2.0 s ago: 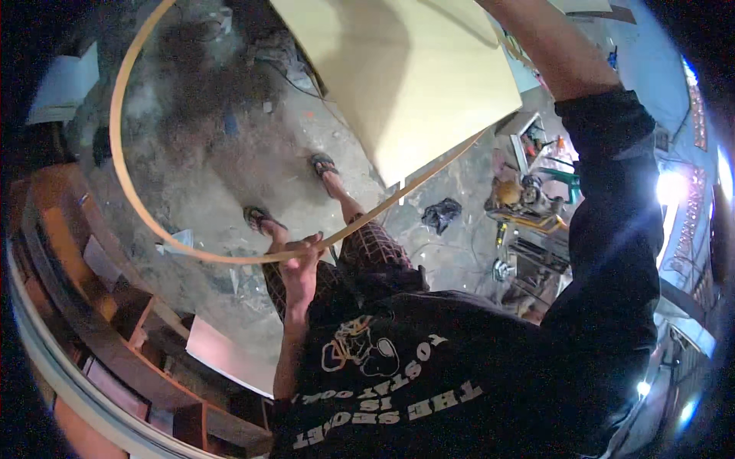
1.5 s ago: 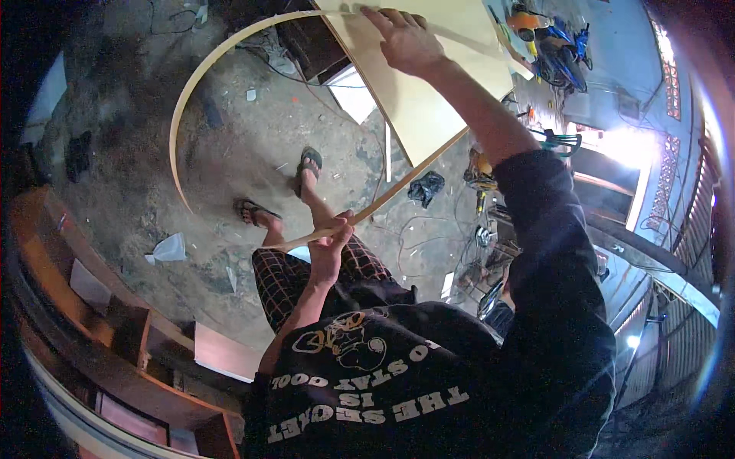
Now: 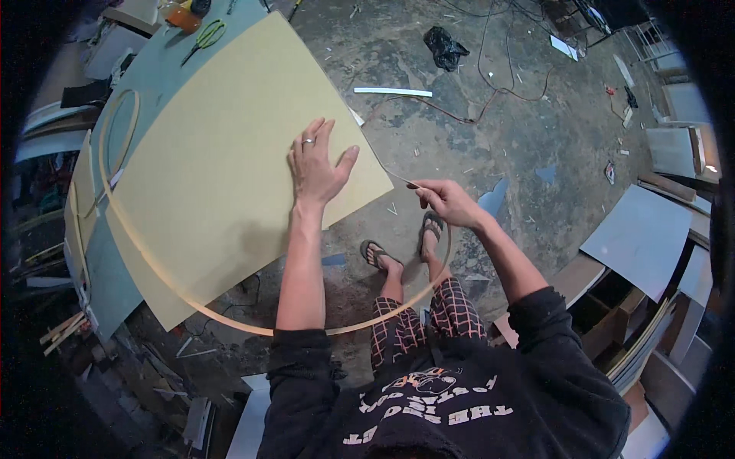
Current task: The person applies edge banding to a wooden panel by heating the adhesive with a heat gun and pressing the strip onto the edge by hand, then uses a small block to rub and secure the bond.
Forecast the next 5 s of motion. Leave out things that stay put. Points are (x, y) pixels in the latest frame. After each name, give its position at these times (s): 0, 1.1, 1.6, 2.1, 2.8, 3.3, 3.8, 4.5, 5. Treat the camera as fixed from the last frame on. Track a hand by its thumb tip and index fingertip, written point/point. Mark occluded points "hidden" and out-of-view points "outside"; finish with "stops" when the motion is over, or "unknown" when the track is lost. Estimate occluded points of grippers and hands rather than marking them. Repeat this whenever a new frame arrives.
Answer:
long tan edge banding strip: (218, 318) (277, 328) (249, 301) (242, 312) (301, 334) (278, 333) (278, 336) (215, 295) (215, 295)
left hand: (354, 151)/(332, 122) (336, 94)/(334, 81) (361, 131)/(355, 99) (372, 146)/(369, 112) (350, 124)/(351, 103) (353, 124)/(354, 102) (347, 124)/(350, 102) (328, 128)/(322, 104) (284, 85)/(267, 77)
right hand: (420, 192)/(412, 189) (432, 196)/(413, 200) (443, 188)/(420, 199) (439, 191)/(416, 200) (416, 212)/(401, 204) (403, 218)/(390, 209) (401, 221)/(388, 211) (426, 178)/(413, 185) (307, 44)/(294, 55)

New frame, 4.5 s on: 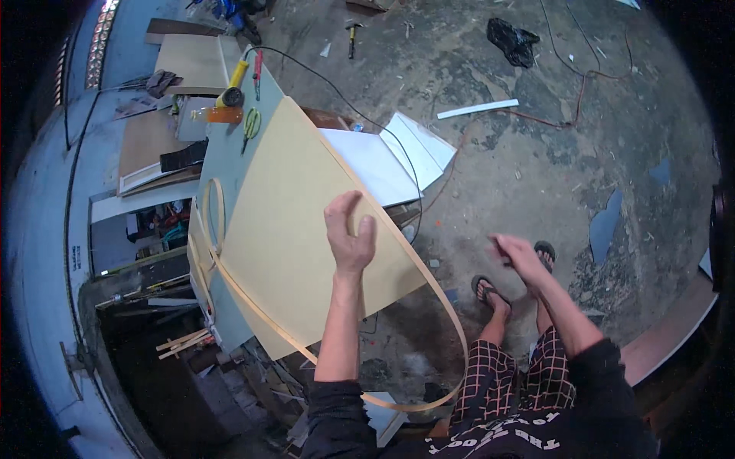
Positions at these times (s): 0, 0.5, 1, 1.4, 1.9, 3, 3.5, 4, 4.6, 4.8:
long tan edge banding strip: (301, 349) (301, 349) (303, 347) (300, 340) (294, 332) (298, 334) (300, 346) (297, 356) (290, 348) (281, 341)
left hand: (362, 215)/(349, 192) (313, 176)/(301, 166) (316, 177)/(304, 170) (322, 182)/(307, 173) (321, 183)/(305, 177) (320, 177)/(301, 165) (315, 174)/(302, 162) stops
right hand: (498, 238)/(488, 244) (332, 113)/(331, 124) (293, 96)/(292, 102) (296, 104)/(297, 101) (294, 101)/(290, 114) (316, 123)/(319, 115) (332, 142)/(339, 151) (341, 163)/(354, 174) (320, 108)/(337, 114) (310, 102)/(320, 112)

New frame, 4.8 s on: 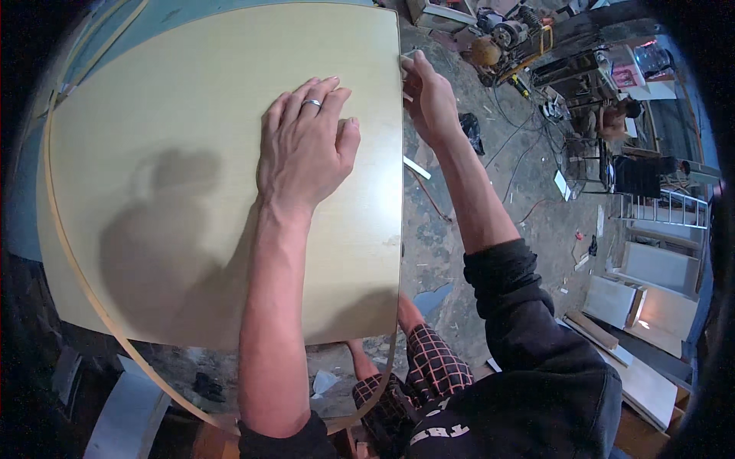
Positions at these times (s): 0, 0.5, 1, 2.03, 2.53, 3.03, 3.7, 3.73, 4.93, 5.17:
left hand: (349, 121)/(342, 90) (350, 120)/(343, 87) (359, 116)/(343, 81) (364, 110)/(352, 83) (328, 127)/(317, 93) (372, 83)/(323, 48) (392, 46)/(357, 9) (391, 49)/(358, 10) (486, 201)/(478, 209) (480, 200)/(472, 198)
right hand: (421, 57)/(392, 64) (395, 68)/(390, 81) (437, 72)/(407, 56) (440, 251)/(429, 221) (410, 335)/(408, 296) (511, 238)/(510, 222) (514, 203)/(512, 203) (512, 186)/(509, 186) outside outside

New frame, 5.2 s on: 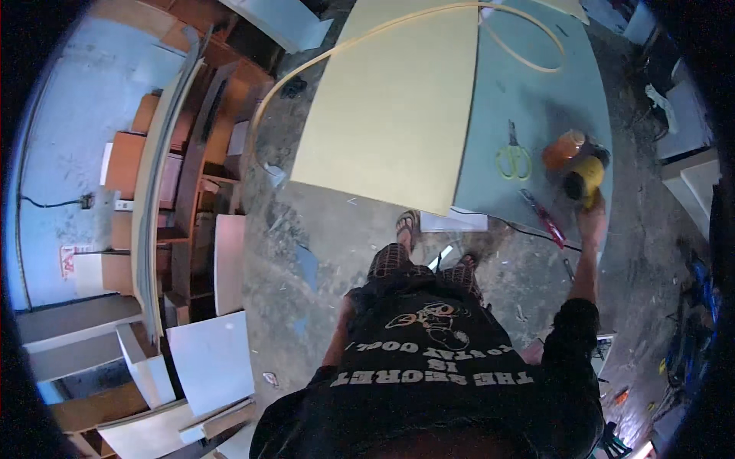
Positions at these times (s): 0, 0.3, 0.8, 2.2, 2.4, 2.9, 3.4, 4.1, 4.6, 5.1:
long tan edge banding strip: (281, 83) (281, 83) (281, 83) (281, 83) (281, 83) (287, 76) (279, 80) (293, 71) (301, 67) (301, 63)
yellow heat gun: (586, 178) (624, 285) (459, 323) (319, 240) (330, 238) (314, 229) (311, 236) (314, 226) (323, 226) (380, 246)
left hand: (355, 292)/(360, 291) (318, 255)/(318, 247) (258, 175)/(265, 175) (263, 117)/(268, 116) (265, 115)/(270, 114) (274, 105)/(278, 110) (270, 104)/(274, 105) (268, 98)/(271, 103) (271, 96)/(274, 99) (266, 91)/(268, 93)
right hand: (582, 197)/(595, 186) (592, 285)/(593, 290) (423, 318)/(426, 317) (293, 229)/(293, 227) (295, 227)/(299, 224) (286, 221)/(292, 218) (284, 221)/(289, 218) (288, 220)/(290, 218) (289, 219)/(294, 217) (341, 237)/(344, 234)

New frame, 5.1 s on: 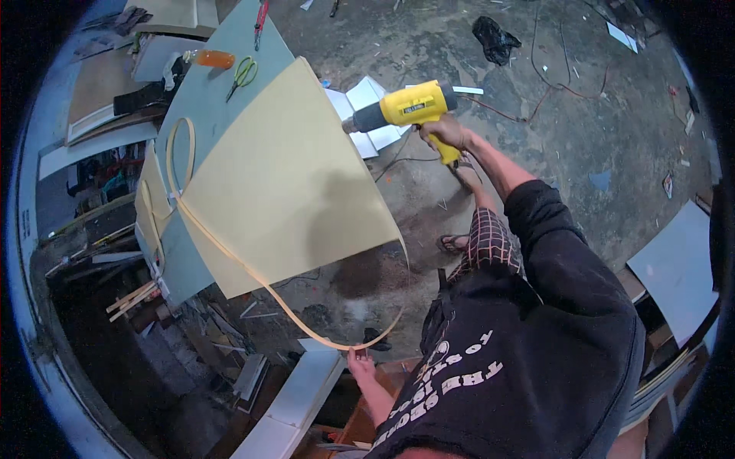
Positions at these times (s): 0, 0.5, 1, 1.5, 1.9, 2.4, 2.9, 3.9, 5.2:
long tan edge banding strip: (289, 313) (280, 320) (274, 320) (274, 319) (273, 321) (275, 321) (269, 319) (291, 326) (290, 321)
yellow heat gun: (413, 106) (367, 38) (370, 44) (364, 36) (362, 33) (415, 106) (466, 199) (484, 198) (486, 242)
left hand: (348, 348)/(353, 346) (348, 358)/(350, 356) (346, 362)/(345, 360) (347, 361)/(346, 359) (346, 361)/(345, 359) (340, 352)/(341, 349) (333, 339)/(334, 335) (348, 333)/(346, 327) (358, 325)/(355, 317)
right hand: (424, 136)/(421, 137) (380, 61)/(379, 63) (382, 61)/(378, 63) (381, 56)/(378, 60) (377, 56)/(376, 58) (430, 135)/(428, 135) (474, 227)/(468, 224) (488, 225)/(483, 222) (479, 263)/(479, 255)

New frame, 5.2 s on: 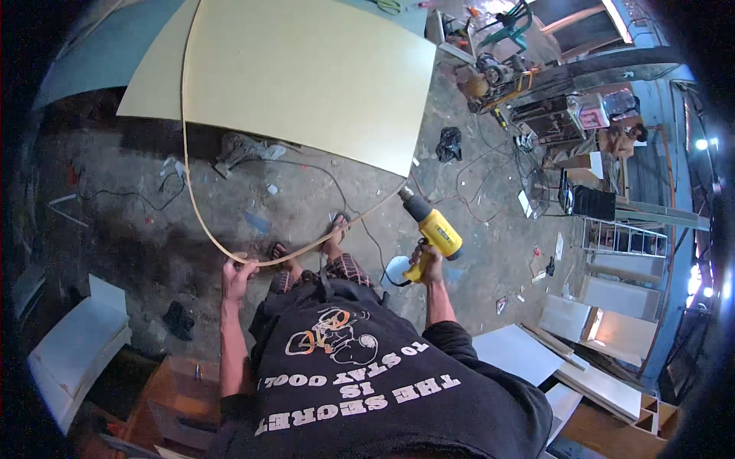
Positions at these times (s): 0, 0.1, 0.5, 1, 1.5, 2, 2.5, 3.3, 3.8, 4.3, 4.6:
long tan edge banding strip: (192, 197) (193, 197) (191, 195) (181, 160) (179, 154) (177, 179) (179, 184) stops
yellow heat gun: (439, 232) (438, 232) (444, 229) (439, 233) (425, 225) (427, 210) (423, 208) (427, 208) (422, 212) (426, 221) (428, 221)
left hand: (253, 262)/(247, 253) (255, 262)/(248, 252) (252, 261)/(246, 253) (228, 254)/(222, 244) (217, 254)/(210, 246) (225, 276)/(218, 266) (231, 282)/(228, 278) stops
right hand: (426, 245)/(421, 242) (426, 245)/(421, 243) (430, 242)/(425, 238) (425, 245)/(420, 242) (412, 242)/(407, 240) (416, 228)/(413, 227) (414, 228)/(409, 224) (418, 227)/(415, 227) (412, 230)/(409, 229) (416, 238)/(412, 234) (417, 240)/(413, 235)

